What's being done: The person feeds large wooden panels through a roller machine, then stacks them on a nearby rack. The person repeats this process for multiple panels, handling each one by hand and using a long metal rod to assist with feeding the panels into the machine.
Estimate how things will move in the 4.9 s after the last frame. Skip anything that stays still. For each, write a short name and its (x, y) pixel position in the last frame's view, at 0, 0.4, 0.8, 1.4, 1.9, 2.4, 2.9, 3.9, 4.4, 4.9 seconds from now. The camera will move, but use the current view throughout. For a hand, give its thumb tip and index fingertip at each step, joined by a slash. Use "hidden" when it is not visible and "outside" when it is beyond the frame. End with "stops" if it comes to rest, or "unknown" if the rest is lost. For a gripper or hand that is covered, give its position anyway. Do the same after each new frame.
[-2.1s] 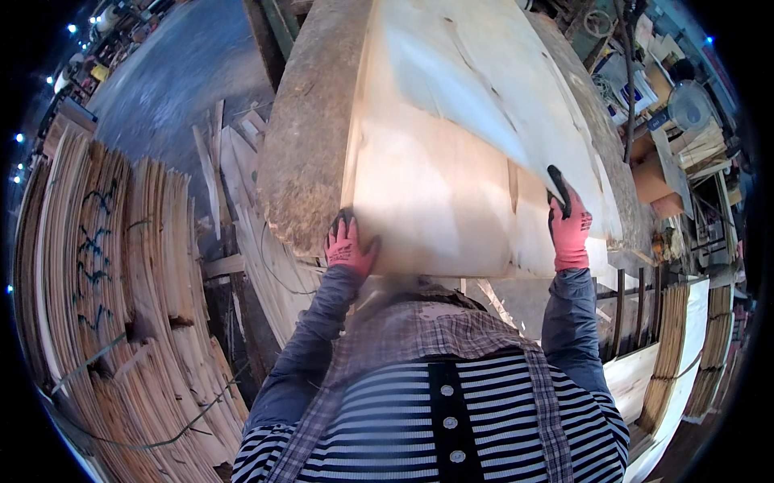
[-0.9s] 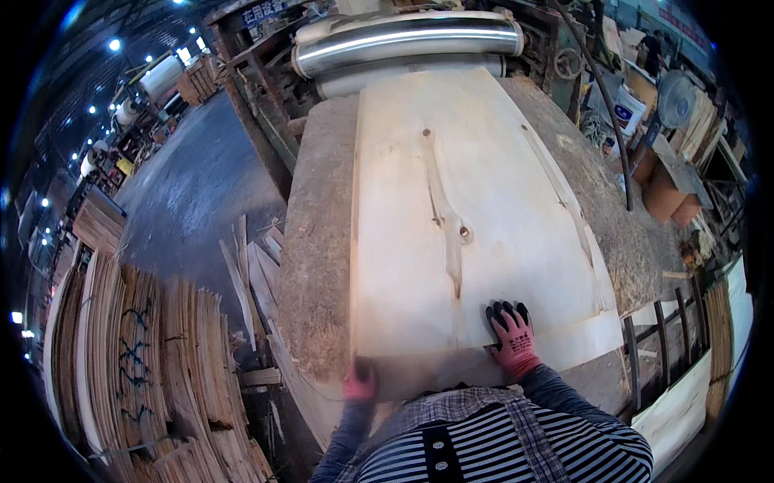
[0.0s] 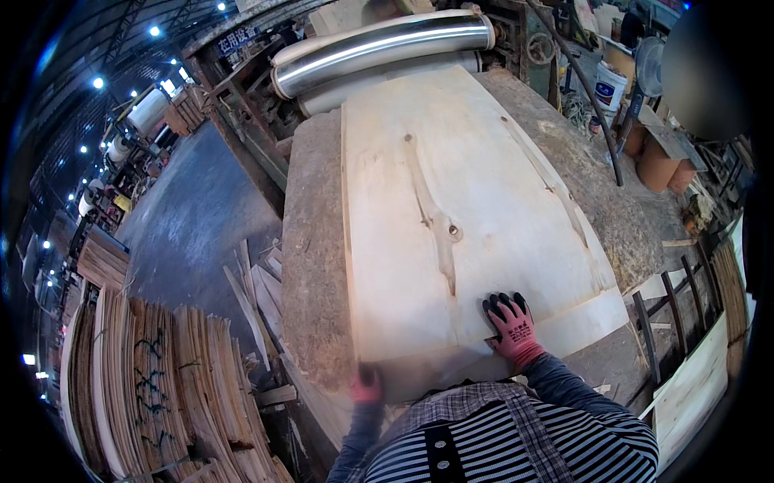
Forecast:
pale veneer sheet with two long knot streaks: (455, 202) (454, 201) (453, 201) (454, 200) (454, 201) (455, 201) (455, 199) (439, 155) (434, 131) (451, 186)
right hand: (490, 341)/(490, 311) (491, 342)/(490, 311) (491, 342)/(491, 312) (490, 342)/(490, 311) (490, 341)/(491, 311) (490, 341)/(491, 311) (494, 338)/(490, 309) (478, 263)/(471, 237) (480, 223)/(475, 202) (503, 333)/(496, 303)

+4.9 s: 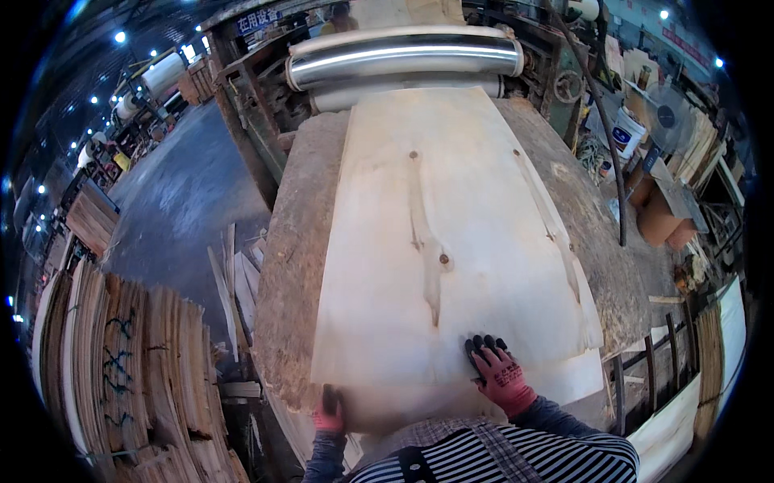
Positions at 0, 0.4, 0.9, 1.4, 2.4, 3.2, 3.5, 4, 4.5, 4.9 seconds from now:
pale veneer sheet with two long knot streaks: (450, 223) (452, 240) (446, 242) (444, 243) (446, 240) (445, 236) (444, 237) (446, 236) (442, 157) (463, 164)
right hand: (475, 383)/(473, 353) (459, 384)/(458, 358) (460, 383)/(461, 356) (460, 384)/(462, 355) (459, 384)/(461, 355) (460, 385)/(461, 355) (460, 385)/(461, 356) (464, 382)/(463, 354) (447, 246)/(443, 223) (477, 265)/(471, 231)

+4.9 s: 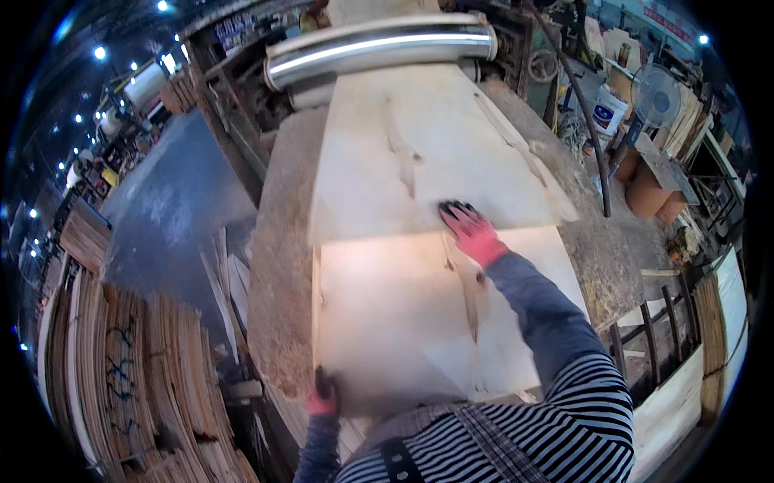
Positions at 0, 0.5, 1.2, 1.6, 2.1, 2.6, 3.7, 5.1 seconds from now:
pale veneer sheet with two long knot streaks: (429, 145) (435, 147) (413, 87) (413, 87) hidden hidden hidden hidden
pale veneer sheet with one long knot streak: (423, 302) (423, 302) (423, 302) (432, 258) (385, 288) (411, 168) hidden hidden
pale veneer sheet with two rows of knots: hidden hidden hidden hidden hidden (420, 319) (407, 272) (390, 141)
left hand: (333, 384)/(316, 369) (332, 395)/(319, 379) (331, 387)/(317, 373) (337, 364)/(346, 357) (263, 386)/(267, 361) (349, 393)/(317, 370) (353, 368)/(324, 342) (343, 384)/(314, 365)
right hand: (457, 245)/(448, 211) (489, 249)/(474, 235) (438, 317)/(435, 283) (457, 416)/(471, 377) (486, 421)/(485, 394) (436, 255)/(424, 238) (434, 416)/(450, 381) (429, 229)/(428, 208)

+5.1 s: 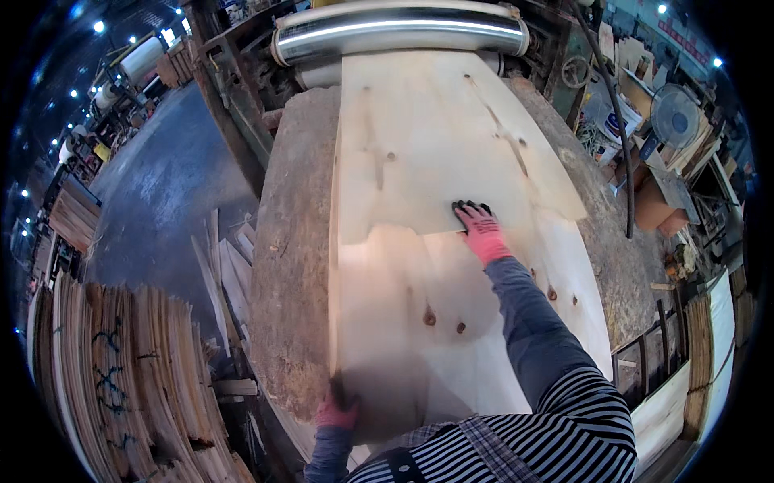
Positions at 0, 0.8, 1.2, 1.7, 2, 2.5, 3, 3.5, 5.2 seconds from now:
pale veneer sheet with two rows of knots: (441, 139) (353, 136) hidden hidden hidden hidden hidden hidden hidden
pale veneer sheet with dark oval knots: (447, 308) (442, 310) (406, 295) (418, 176) (418, 136) (400, 86) hidden hidden hidden
veneer sheet with wavy brown bands: hidden hidden hidden (427, 298) (427, 298) (427, 298) (406, 344) (431, 246) hidden
pale veneer sheet with small knots: hidden hidden hidden hidden hidden hidden hidden (563, 374) (446, 288)
left hand: (359, 402)/(326, 381) (360, 415)/(369, 398) (346, 409)/(323, 385) (358, 409)/(333, 385) (358, 411)/(331, 386) (348, 395)/(335, 375) (406, 409)/(391, 379) (363, 417)/(333, 397) (360, 410)/(372, 398)
right hand: (455, 234)/(456, 211) (500, 431)/(517, 410) (492, 428)/(495, 400) (438, 286)/(434, 259) (428, 225)/(430, 200) (460, 394)/(469, 361) (466, 422)/(486, 388) (465, 343)/(488, 313) (469, 432)/(482, 405)

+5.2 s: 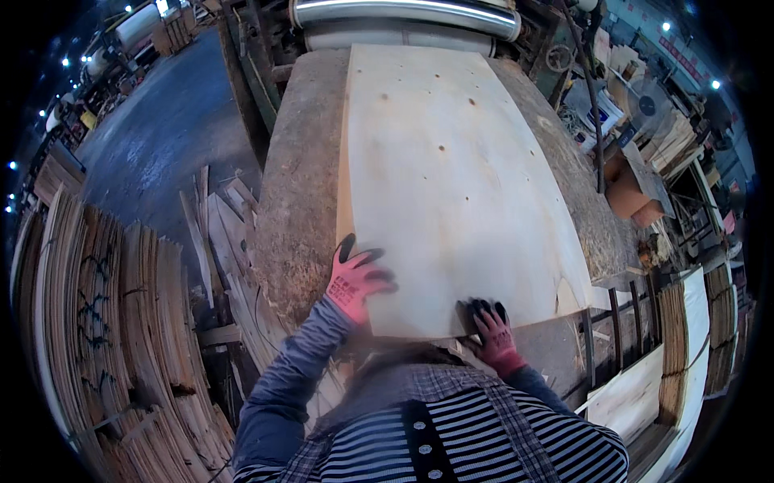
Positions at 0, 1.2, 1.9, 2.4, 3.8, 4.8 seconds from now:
pale veneer sheet with small knots: (453, 181) (434, 50) hidden hidden hidden hidden
pale veneer sheet with small knots: hidden (454, 184) (441, 165) (434, 101) hidden hidden
pale veneer sheet with small knots: hidden hidden (426, 317) (426, 317) (442, 117) (410, 40)
tan speckled veneer sheet: hidden hidden hidden hidden (432, 290) (439, 175)
left hand: (374, 293)/(388, 277) (363, 306)/(347, 274) (344, 318)/(326, 297) (348, 319)/(331, 309) (355, 320)/(335, 297) (371, 307)/(364, 283)
right hand: (467, 345)/(479, 316) (457, 310)/(466, 272) (469, 297)/(467, 264) (432, 176)/(434, 154) (465, 250)/(467, 224) (465, 334)/(478, 303)

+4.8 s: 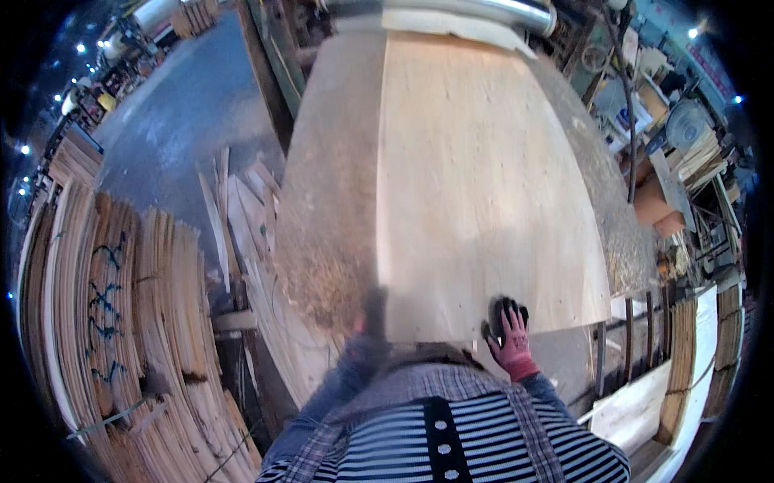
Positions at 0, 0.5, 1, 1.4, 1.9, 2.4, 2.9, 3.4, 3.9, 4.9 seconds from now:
tan speckled veneer sheet: (484, 181) (496, 184) (508, 106) (512, 59) (515, 18) (515, 18) hidden hidden hidden hidden
pale veneer sheet with knots along both sides: hidden hidden (519, 177) (519, 177) (519, 177) (493, 191) (480, 106) (474, 58) hidden hidden
left hand: (397, 309)/(392, 284) (405, 298)/(419, 297) (380, 319)/(356, 293) (382, 307)/(364, 292) (395, 302)/(394, 293) (325, 319)/(332, 307) (314, 276)/(328, 271) (348, 308)/(350, 300) (431, 358)/(442, 349) (578, 433)/(571, 434)
right hand: (487, 341)/(504, 311) (483, 348)/(503, 315) (478, 267)/(478, 243) (464, 175)/(469, 151) (483, 349)/(500, 313) (474, 366)/(474, 337) (462, 227)/(460, 203) (450, 244)/(461, 216) (483, 434)/(506, 420) outside

